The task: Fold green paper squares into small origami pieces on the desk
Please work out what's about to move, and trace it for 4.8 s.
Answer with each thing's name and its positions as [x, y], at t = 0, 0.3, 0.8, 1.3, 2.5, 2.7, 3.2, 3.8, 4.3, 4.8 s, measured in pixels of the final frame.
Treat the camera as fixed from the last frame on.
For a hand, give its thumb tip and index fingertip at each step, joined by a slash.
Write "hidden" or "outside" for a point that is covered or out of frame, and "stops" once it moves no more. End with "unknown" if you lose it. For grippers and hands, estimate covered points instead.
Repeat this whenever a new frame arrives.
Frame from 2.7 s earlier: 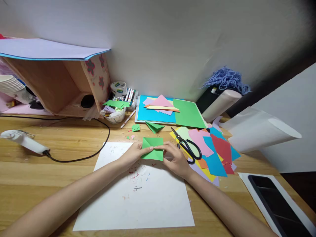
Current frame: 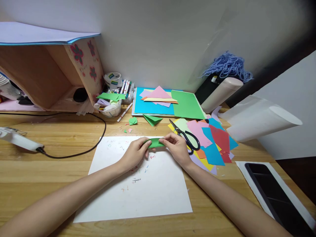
green folded paper square: [156, 143] [156, 143] [155, 149] [152, 145] [152, 143] [153, 144] [152, 151] [149, 147] [148, 143] [149, 143]
black scissors: [186, 136] [186, 136] [186, 136] [186, 136] [186, 136] [186, 136] [186, 136] [186, 136] [186, 136] [197, 139]
left hand: [151, 141]/[153, 149] [152, 141]/[152, 150] [154, 147]/[153, 155] [151, 142]/[151, 146] [152, 141]/[150, 145] [153, 142]/[149, 146] [153, 145]/[150, 151] [147, 140]/[146, 146] [144, 137]/[143, 144] [146, 138]/[144, 144]
right hand: [160, 139]/[164, 142] [160, 139]/[164, 142] [158, 143]/[159, 145] [154, 146]/[155, 144] [151, 148]/[150, 148] [156, 141]/[156, 146] [154, 147]/[156, 151] [158, 143]/[161, 147] [172, 137]/[171, 138] [200, 146]/[202, 143]

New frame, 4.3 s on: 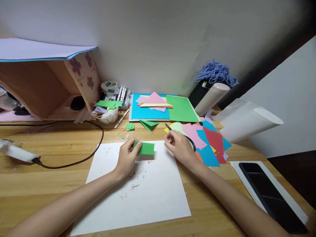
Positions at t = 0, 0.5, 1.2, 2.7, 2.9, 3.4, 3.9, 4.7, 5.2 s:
green folded paper square: [145, 148] [146, 148] [145, 146] [152, 156] [153, 152] [154, 154] [148, 151] [152, 146] [151, 145]
black scissors: [187, 140] [191, 142] [198, 143] stops
left hand: [141, 142]/[140, 149] [143, 143]/[141, 149] [142, 141]/[142, 146] [146, 153]/[148, 154] [144, 150]/[145, 151] [149, 151]/[150, 154] [142, 148]/[139, 152] [151, 152]/[152, 139] [151, 152]/[150, 140]
right hand: [168, 141]/[167, 142] [195, 148]/[197, 146] [150, 148]/[152, 151] [154, 150]/[155, 153] [157, 146]/[158, 148] [154, 149]/[155, 151] [157, 145]/[160, 147] [153, 147]/[159, 152] [152, 149]/[153, 147]

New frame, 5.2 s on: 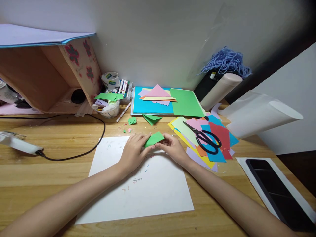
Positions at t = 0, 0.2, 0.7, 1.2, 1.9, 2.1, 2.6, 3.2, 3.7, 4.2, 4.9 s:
green folded paper square: [154, 139] [154, 138] [155, 138] [156, 138] [154, 139] [155, 138] [155, 138] [155, 138] [150, 145] [149, 141] [154, 141]
left hand: [154, 147]/[153, 135] [154, 146]/[154, 134] [151, 144]/[154, 132] [150, 144]/[154, 133] [154, 147]/[157, 136] [153, 146]/[156, 137] [153, 145]/[157, 136] [150, 143]/[157, 138] [151, 141]/[152, 144] [152, 140]/[151, 137] [148, 137]/[156, 145]
right hand: [155, 144]/[155, 142] [156, 142]/[156, 142] [156, 143]/[157, 142] [156, 143]/[156, 142] [156, 142]/[156, 142] [156, 141]/[157, 142] [163, 135]/[158, 142] [161, 136]/[159, 142] [159, 141]/[159, 146] [162, 143]/[153, 140] [157, 142]/[159, 145]

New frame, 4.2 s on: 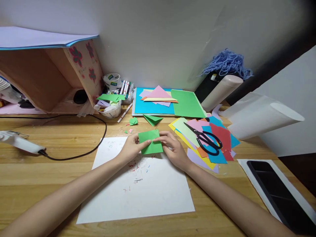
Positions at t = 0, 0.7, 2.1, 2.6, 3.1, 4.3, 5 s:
left hand: [153, 140]/[152, 138] [150, 138]/[157, 145] [153, 144]/[154, 146] [153, 144]/[154, 147] [152, 143]/[153, 148] [151, 142]/[152, 146] [151, 141]/[151, 146]
right hand: [163, 144]/[154, 141] [159, 142]/[160, 145] [159, 139]/[161, 141] [159, 140]/[162, 142] [156, 145]/[159, 142] [153, 148]/[152, 149] [159, 143]/[155, 152]

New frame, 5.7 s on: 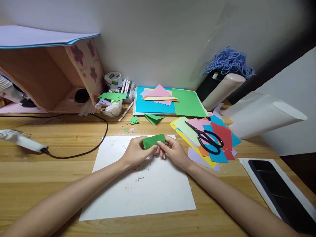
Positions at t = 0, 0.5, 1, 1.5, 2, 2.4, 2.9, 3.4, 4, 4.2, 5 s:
green folded paper square: [154, 141] [153, 141] [156, 137] [157, 136] [159, 139] [155, 136] [154, 132] [155, 135] [155, 139] stops
right hand: [159, 142]/[160, 148] [158, 142]/[159, 147] [160, 139]/[161, 145] [161, 138]/[163, 145] [158, 145]/[159, 145] [161, 141]/[167, 143] [166, 135]/[169, 138] [163, 140]/[164, 137] [161, 146]/[158, 142] [157, 148]/[158, 144] [160, 142]/[164, 145]

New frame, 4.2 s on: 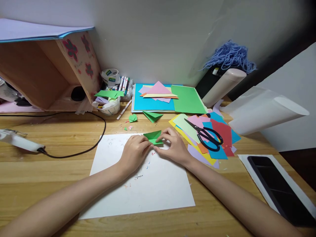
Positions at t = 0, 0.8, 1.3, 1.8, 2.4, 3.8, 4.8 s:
left hand: [152, 145]/[151, 147] [149, 141]/[144, 144] [149, 141]/[143, 144] [148, 141]/[142, 143] [147, 142]/[143, 140] [150, 151]/[147, 154] [149, 142]/[148, 142]
right hand: [156, 146]/[157, 142] [159, 140]/[163, 143] [159, 140]/[163, 142] [159, 139]/[164, 142] [158, 144]/[152, 145] [164, 143]/[164, 149] [160, 141]/[158, 142]

